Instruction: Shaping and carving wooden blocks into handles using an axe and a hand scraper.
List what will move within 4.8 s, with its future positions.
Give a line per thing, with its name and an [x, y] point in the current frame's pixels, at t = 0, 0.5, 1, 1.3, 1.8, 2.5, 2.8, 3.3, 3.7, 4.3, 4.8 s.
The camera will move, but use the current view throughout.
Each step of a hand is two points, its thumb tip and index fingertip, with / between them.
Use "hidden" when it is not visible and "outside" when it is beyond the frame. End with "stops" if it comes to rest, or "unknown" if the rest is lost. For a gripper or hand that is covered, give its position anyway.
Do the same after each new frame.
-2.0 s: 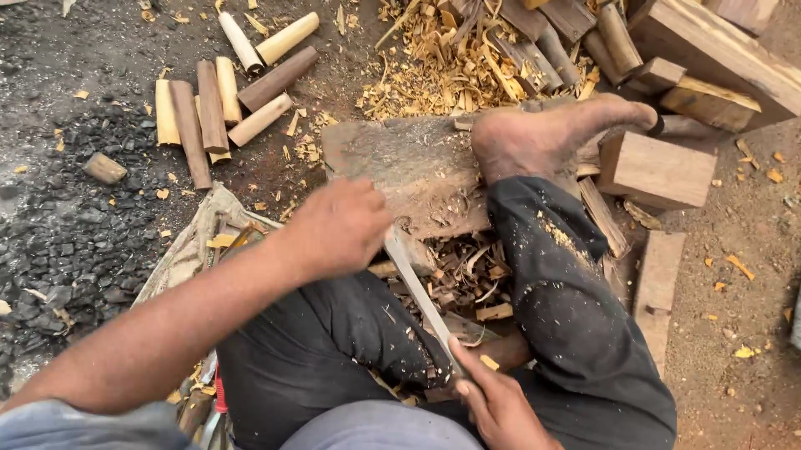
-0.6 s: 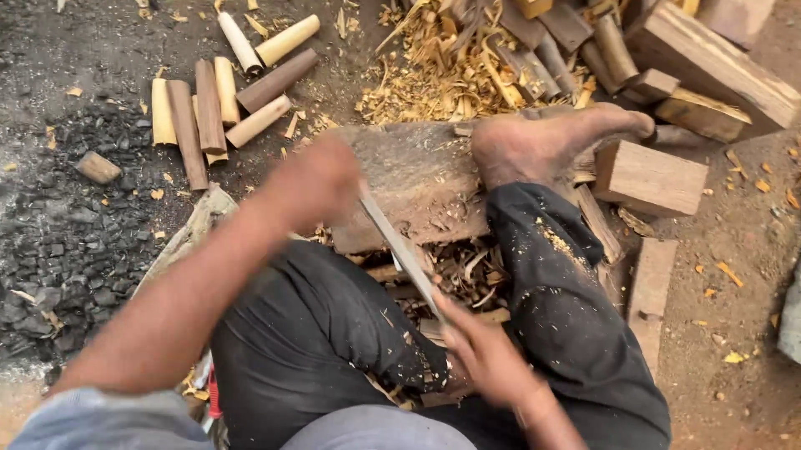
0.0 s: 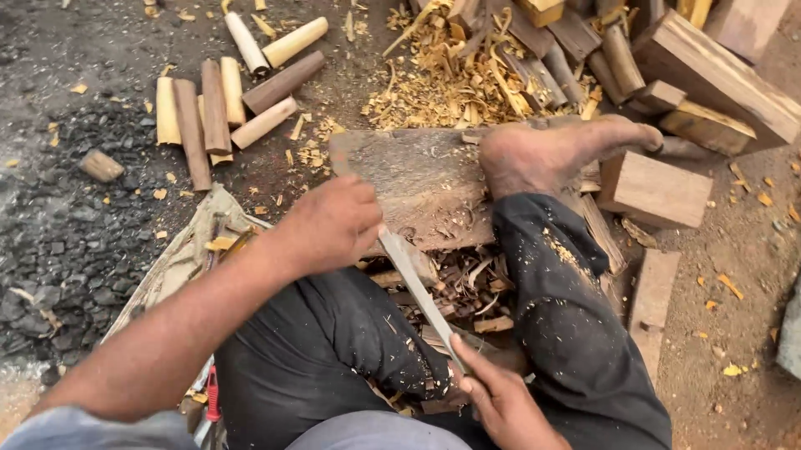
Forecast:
flat metal file: [418, 295] [413, 299] [411, 293] [376, 198] [378, 204] [417, 289] [374, 202] [381, 208] [387, 211] [388, 236] [385, 232]
left hand: [370, 215]/[359, 215] [368, 217]/[354, 220] [363, 209]/[350, 210] [344, 134]/[329, 148] [347, 142]/[332, 156] [368, 201]/[360, 204] [340, 139]/[330, 143] [348, 144]/[336, 152] [351, 143]/[338, 149] [346, 178]/[337, 184] [342, 171]/[338, 174]
right hand: [454, 365]/[448, 320] [444, 364]/[439, 319] [446, 372]/[437, 325] [422, 297]/[414, 257] [422, 299]/[415, 260] [446, 357]/[441, 315] [418, 298]/[413, 261] [424, 308]/[416, 270] [421, 301]/[417, 258] [439, 327]/[431, 283] [430, 324]/[426, 284]

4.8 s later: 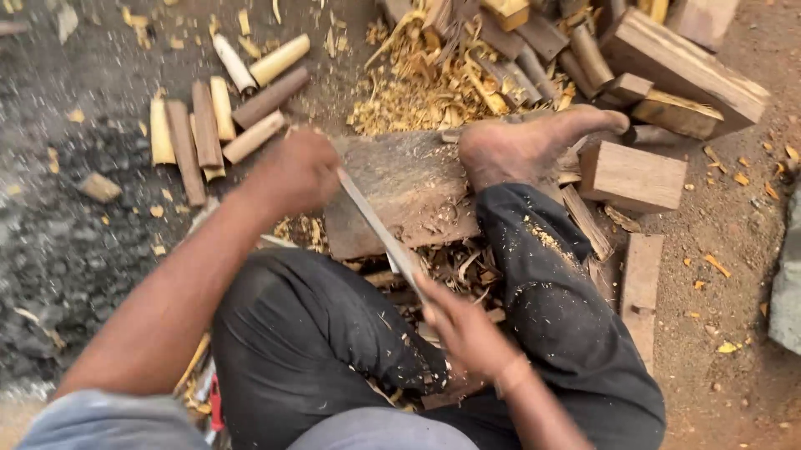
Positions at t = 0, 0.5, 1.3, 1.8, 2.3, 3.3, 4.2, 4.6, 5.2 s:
flat metal file: [378, 228] [381, 226] [449, 254] [465, 257] [501, 241] [397, 236] [381, 278] [336, 248] [348, 270]
axe with wooden handle: hidden hidden [174, 305] [178, 274] [346, 167] [245, 194] [211, 239] [222, 233] [221, 229]
left hand: [336, 174]/[333, 178] [337, 171]/[330, 180] [211, 290]/[226, 299] [217, 234]/[235, 239] [344, 134]/[313, 114] [279, 173]/[277, 170] [243, 208]/[248, 226] [254, 204]/[252, 210] [251, 201]/[250, 211]
right hand: [424, 312]/[418, 273] [427, 317]/[417, 279] [450, 333]/[459, 290] [457, 336]/[479, 299] [475, 326]/[509, 291] [441, 327]/[438, 290] [441, 355]/[422, 323] [391, 311]/[372, 283] [403, 337]/[385, 307]

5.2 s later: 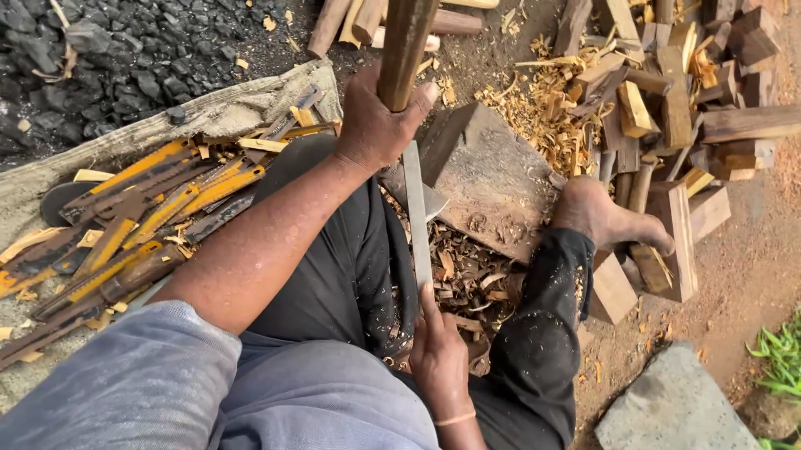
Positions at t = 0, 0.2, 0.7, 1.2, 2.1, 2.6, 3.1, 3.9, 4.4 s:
flat metal file: [417, 215] [423, 168] [421, 174] [431, 151] [434, 145] [439, 149] [437, 151] [438, 163] [438, 150]
right hand: [424, 306]/[431, 271] [432, 255]/[433, 223] [428, 255]/[430, 220] [438, 235]/[437, 205] [445, 237]/[446, 212] [447, 233]/[445, 207] [449, 238]/[447, 211] [447, 252]/[450, 223] [443, 245]/[441, 218]

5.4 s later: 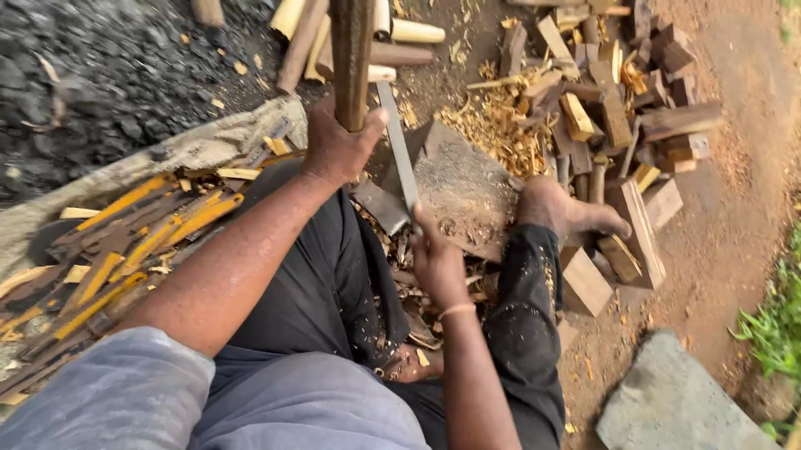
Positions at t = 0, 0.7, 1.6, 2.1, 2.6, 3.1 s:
flat metal file: [399, 150] [389, 209] [402, 179] [395, 190] [389, 205] [390, 213]
right hand: [415, 241]/[416, 214] [400, 292]/[404, 263] [410, 272]/[411, 246] [411, 282]/[411, 255] [411, 283]/[407, 259] [410, 294]/[408, 269]

